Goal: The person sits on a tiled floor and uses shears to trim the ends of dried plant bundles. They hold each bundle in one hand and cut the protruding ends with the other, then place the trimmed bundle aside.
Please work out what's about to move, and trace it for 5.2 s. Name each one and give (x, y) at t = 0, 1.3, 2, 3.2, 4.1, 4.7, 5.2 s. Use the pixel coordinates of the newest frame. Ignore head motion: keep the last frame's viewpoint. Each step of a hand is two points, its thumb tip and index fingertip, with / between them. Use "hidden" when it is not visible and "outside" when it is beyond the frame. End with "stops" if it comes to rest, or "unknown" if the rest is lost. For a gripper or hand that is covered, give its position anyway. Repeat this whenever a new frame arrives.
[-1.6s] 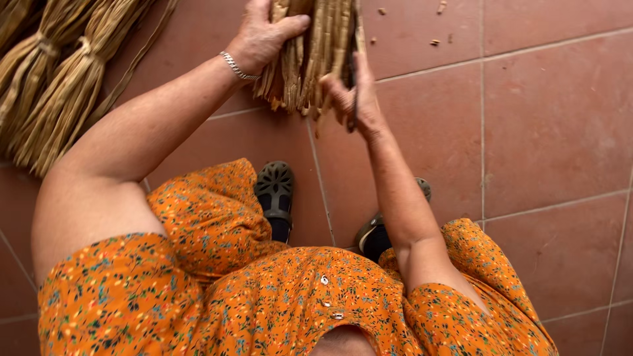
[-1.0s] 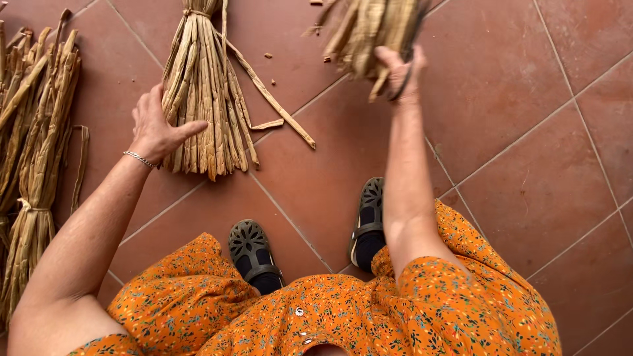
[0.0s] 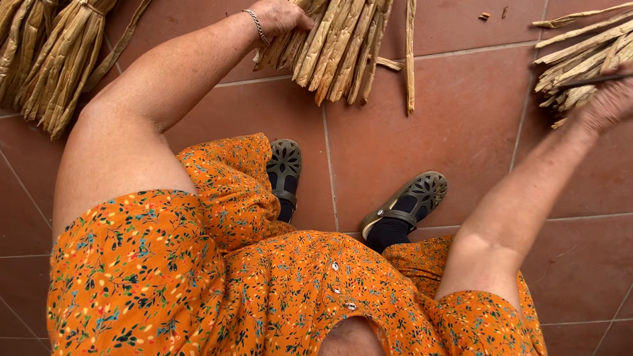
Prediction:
black metal shears: (605, 78) (353, 41) outside outside outside outside outside
pale tied bundle of dried stalks: (593, 54) outside stops
brown tied bundle of dried stalks: (331, 35) outside (164, 10) (319, 54) (310, 34) (313, 33) (295, 30)
left hand: (319, 27)/(316, 30) outside outside outside outside outside outside
right hand: outside (322, 47)/(336, 12) outside outside outside outside outside

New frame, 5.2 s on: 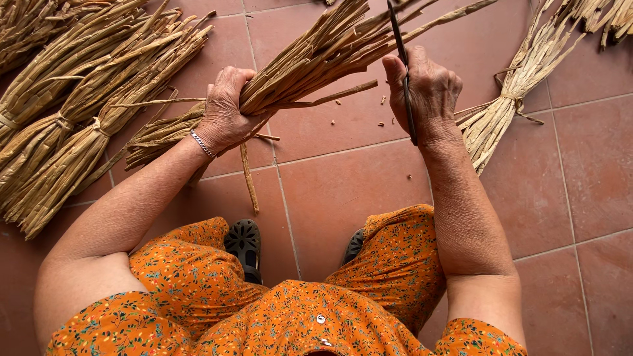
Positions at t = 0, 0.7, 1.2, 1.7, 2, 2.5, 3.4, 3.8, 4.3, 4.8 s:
black metal shears: (404, 65) (434, 53) (453, 48) (412, 61) (399, 63) (412, 60) (411, 52) (424, 51) (414, 69) (398, 75)
brown tied bundle of dried stalks: (245, 102) (248, 101) (241, 91) (244, 97) (248, 98) (247, 96) (237, 112) (233, 114) (230, 118) (227, 118)
left hand: (276, 108)/(259, 79) (274, 110)/(257, 81) (260, 99)/(249, 61) (249, 77)/(252, 64) (256, 85)/(259, 69) (252, 83)/(258, 70) (241, 92)/(259, 89) (242, 91)/(261, 90) (236, 99)/(254, 99) (238, 92)/(256, 102)
right hand: (391, 61)/(402, 66) (431, 44)/(415, 53) (460, 46)/(435, 40) (401, 55)/(403, 42) (384, 58)/(396, 45) (399, 52)/(402, 62) (408, 47)/(398, 49) (422, 46)/(406, 54) (396, 67)/(412, 58) (384, 70)/(386, 59)

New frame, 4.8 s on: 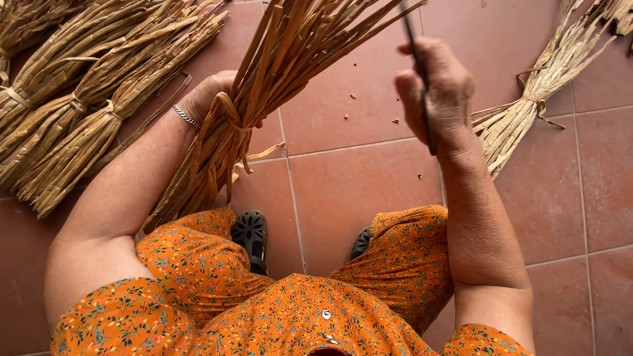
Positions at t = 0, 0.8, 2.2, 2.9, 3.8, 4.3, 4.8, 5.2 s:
black metal shears: (420, 71) (398, 72) (398, 69) (403, 66) (381, 81) (382, 79) (406, 65) (409, 66)
brown tied bundle of dried stalks: (240, 107) (244, 112) hidden hidden (256, 107) (260, 112) stops
right hand: (407, 65)/(408, 53) (381, 69)/(400, 81) (398, 64)/(381, 70) (404, 62)/(384, 62) (367, 79)/(375, 88) (373, 80)/(371, 82) (418, 60)/(385, 64) (430, 50)/(387, 67)

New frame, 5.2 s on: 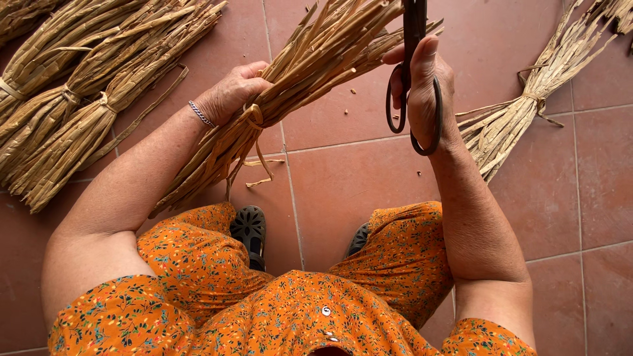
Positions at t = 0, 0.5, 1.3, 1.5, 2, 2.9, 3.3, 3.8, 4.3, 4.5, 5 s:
black metal shears: (413, 61) (416, 61) (406, 61) (397, 66) (402, 67) (343, 104) (383, 75) (359, 85) (362, 79) (365, 73) (358, 64)
brown tied bundle of dried stalks: (262, 109) (259, 103) (250, 99) (252, 99) (254, 101) (273, 97) (274, 95) (276, 89) (272, 90) (275, 92) (275, 95)
left hand: (275, 88)/(284, 83) (272, 85)/(277, 73) (259, 77)/(276, 79) (262, 75)/(279, 79) (262, 72)/(278, 73) (298, 54)/(296, 41) (289, 52)/(290, 31) (319, 88)/(285, 28) (296, 53)/(294, 50) (299, 57)/(294, 40) (297, 63)/(299, 55)
right hand: (437, 45)/(391, 63) (424, 47)/(395, 65) (400, 55)/(388, 65) (389, 58)/(382, 66) (399, 58)/(385, 73) (327, 111)/(341, 98) (380, 58)/(370, 83) (342, 80)/(356, 86) (348, 76)/(359, 80) (342, 68)/(364, 67) (336, 63)/(361, 64)

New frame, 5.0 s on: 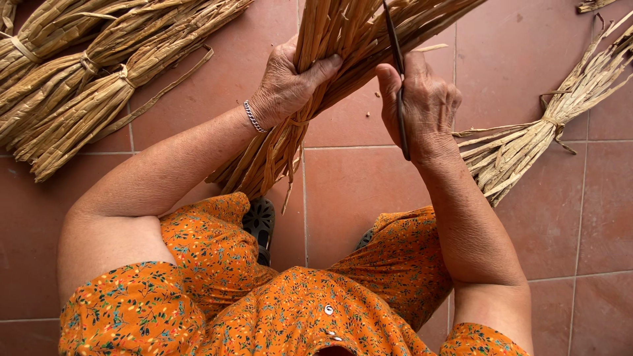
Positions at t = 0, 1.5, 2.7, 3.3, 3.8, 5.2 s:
black metal shears: (399, 71) (399, 68) (414, 65) (387, 79) (378, 84) (385, 82)
brown tied bundle of dried stalks: (309, 91) (306, 90) (301, 90) (300, 90) (299, 90) (282, 80)
left hand: (337, 61)/(338, 53) (328, 59)/(335, 56) (327, 52)/(331, 49) (328, 52)/(330, 46) (325, 51)/(326, 40) (302, 28)/(302, 18)
right hand: (380, 67)/(400, 71) (370, 72)/(406, 64) (411, 62)/(401, 70) (356, 89)/(395, 66) (346, 103)/(385, 71) (369, 83)/(387, 86)

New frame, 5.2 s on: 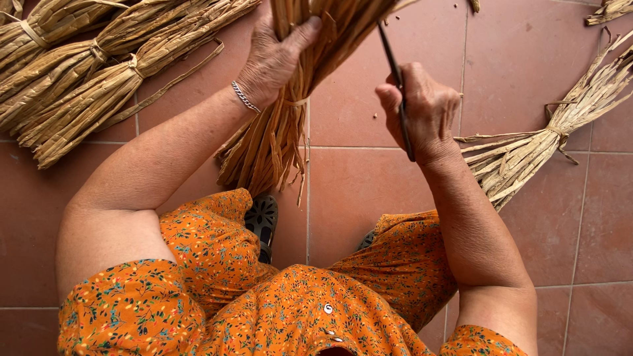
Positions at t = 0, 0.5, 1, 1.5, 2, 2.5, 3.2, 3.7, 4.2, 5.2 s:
black metal shears: (398, 84) (410, 66) (401, 62) (397, 58) (392, 62) (388, 65) (401, 62) (370, 88) (452, 96) (542, 160)
brown tied bundle of dried stalks: (295, 77) (286, 78) (282, 80) (273, 76) (278, 80) (275, 78) (276, 78) (342, 88) (399, 96) (435, 109)
left hand: (318, 26)/(318, 16) (295, 30)/(302, 22) (287, 34)/(295, 29) (273, 23)/(280, 16) (282, 35)/(290, 33) (279, 30)/(287, 25) (282, 32)/(288, 7) unknown
right hand: (382, 84)/(399, 87) (417, 51)/(393, 67) (399, 51)/(387, 61) (394, 51)/(381, 58) (394, 54)/(373, 66) (396, 56)/(368, 66) (417, 47)/(380, 73) (333, 115)/(357, 81) (418, 92)/(425, 71) (544, 127)/(538, 130)

